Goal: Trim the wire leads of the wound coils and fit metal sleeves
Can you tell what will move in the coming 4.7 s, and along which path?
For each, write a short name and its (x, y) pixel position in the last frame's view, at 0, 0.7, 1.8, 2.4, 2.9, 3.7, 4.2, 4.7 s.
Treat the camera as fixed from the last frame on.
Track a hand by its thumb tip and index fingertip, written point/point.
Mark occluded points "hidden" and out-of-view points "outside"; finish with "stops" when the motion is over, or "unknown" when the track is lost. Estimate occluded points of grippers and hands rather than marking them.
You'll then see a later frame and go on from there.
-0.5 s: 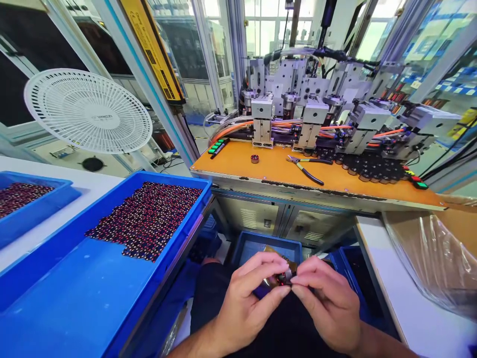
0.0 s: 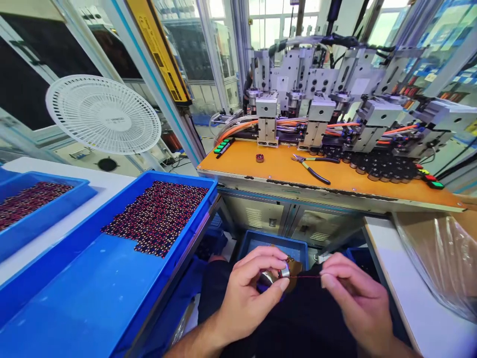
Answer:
red wound coil with metal sleeve: (284, 272) (281, 277) (248, 260) (258, 260) stops
cutting pliers with yellow-black handles: (311, 165) (311, 165) (319, 179) (293, 287) (285, 288) (284, 290) (283, 289) (287, 277)
left hand: (286, 281)/(290, 271) (280, 291)/(292, 287) (249, 266)/(252, 259) (258, 264)/(264, 257) stops
right hand: (322, 278)/(321, 284) (296, 273)/(301, 290) (322, 192)/(319, 176) (304, 319)/(290, 278) (294, 314)/(283, 274) (302, 324)/(285, 280) (298, 319)/(284, 277) (286, 301)/(275, 273)

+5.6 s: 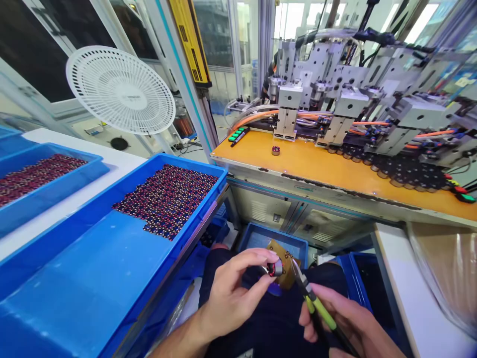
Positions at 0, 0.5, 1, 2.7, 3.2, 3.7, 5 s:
red wound coil with metal sleeve: (275, 267) (274, 265) (274, 265) (142, 263) (129, 229) (132, 223) hidden
red wound coil with metal sleeve: (276, 150) (276, 150) (276, 150) (276, 150) (276, 150) (276, 150) (272, 253)
cutting pliers with yellow-black handles: (315, 303) (304, 300) (303, 300) hidden hidden (316, 156) (322, 158)
left hand: (270, 279)/(267, 261) (268, 276)/(267, 255) (269, 275)/(267, 251) (157, 258)/(160, 251) (137, 221)/(136, 218) (145, 220)/(141, 216) (269, 261)/(268, 230)
right hand: (337, 351)/(312, 288) (326, 346)/(295, 287) (323, 349)/(297, 287) unknown

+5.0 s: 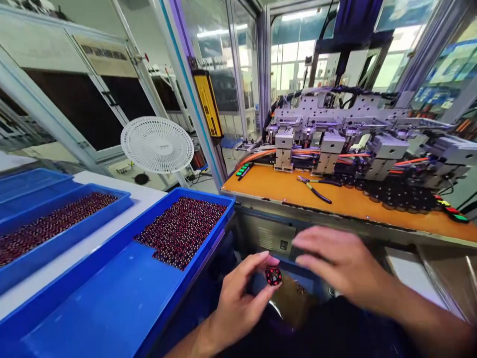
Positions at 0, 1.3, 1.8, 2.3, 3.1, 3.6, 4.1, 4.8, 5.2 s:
red wound coil with metal sleeve: (274, 276) (284, 295) (289, 302) (292, 302) (289, 311) (288, 312) (289, 316) (289, 324) (289, 326)
left hand: (272, 285)/(268, 253) (285, 305)/(273, 263) (290, 317)/(278, 268) (298, 327)/(297, 290) (290, 323)/(294, 297) (288, 330)/(292, 297) (289, 329)/(293, 301) (290, 348)/(295, 309) (293, 356)/(297, 315)
right hand: (299, 250)/(294, 248) (289, 299)/(299, 301) (297, 296)/(301, 307) (300, 293)/(304, 306) (304, 290)/(312, 301) (292, 289)/(303, 306) (296, 306)/(303, 323) (297, 316)/(302, 336) (298, 320)/(305, 342)

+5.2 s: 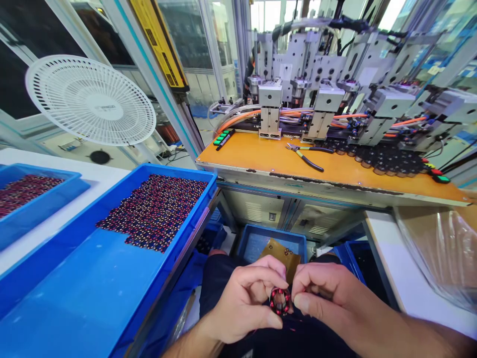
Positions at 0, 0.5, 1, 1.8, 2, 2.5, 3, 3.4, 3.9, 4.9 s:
red wound coil with metal sleeve: (280, 300) (280, 307) (279, 305) (282, 289) (282, 287) (286, 296) (290, 289) (287, 273) (294, 296) (291, 276)
left hand: (286, 337)/(289, 293) (275, 347)/(287, 298) (275, 340)/(287, 296) (288, 308)/(296, 284) (284, 300)/(291, 274) (269, 346)/(260, 313) (288, 294)/(297, 289) (289, 301)/(284, 275) (282, 284)/(300, 288) (287, 298)/(290, 272)
right hand: (290, 295)/(297, 316) (300, 311)/(292, 302) (294, 311)/(287, 314) (300, 294)/(295, 300) (300, 291)/(296, 300) (305, 288)/(299, 292) (302, 285)/(305, 308) (306, 278)/(300, 285) (304, 286)/(308, 300) unknown

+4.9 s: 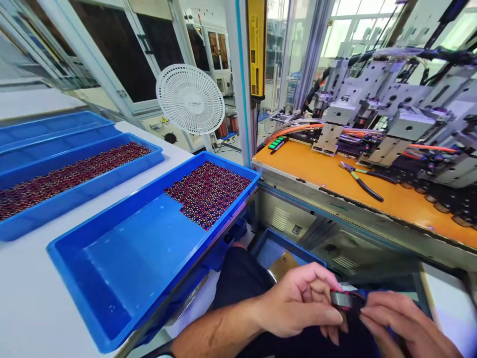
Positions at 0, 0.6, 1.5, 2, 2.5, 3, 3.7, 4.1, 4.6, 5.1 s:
red wound coil with metal sleeve: (342, 300) (342, 316) (336, 286) (340, 286) (343, 288) (345, 290) (339, 295) (338, 299) (319, 269) (309, 260)
cutting pliers with yellow-black handles: (361, 179) (361, 179) (361, 179) (361, 179) (361, 179) (361, 179) (361, 179) (361, 179) (359, 175) (368, 197)
left hand: (340, 320)/(339, 296) (332, 309)/(337, 309) (340, 310)/(337, 288) (325, 277)/(328, 273) (354, 314)/(354, 279) (339, 302)/(357, 288) (335, 303)/(355, 301) (336, 312)/(358, 312) (314, 278)/(329, 279) (305, 269)/(315, 267)

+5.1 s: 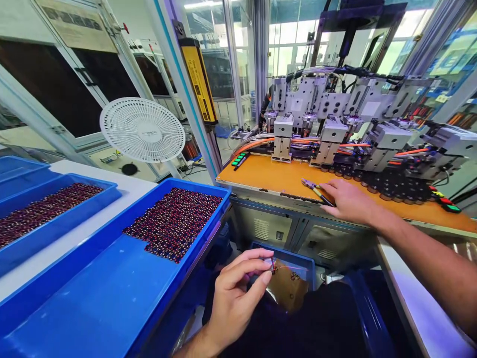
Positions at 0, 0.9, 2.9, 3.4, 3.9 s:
red wound coil with metal sleeve: (269, 265) (273, 270) (272, 276) stops
cutting pliers with yellow-black handles: (320, 193) (298, 303) hidden hidden (297, 306)
left hand: (268, 274)/(273, 269) (273, 280)/(280, 272) (267, 287)/(262, 281) stops
right hand: (321, 204)/(319, 191) (311, 354)/(297, 293) unknown

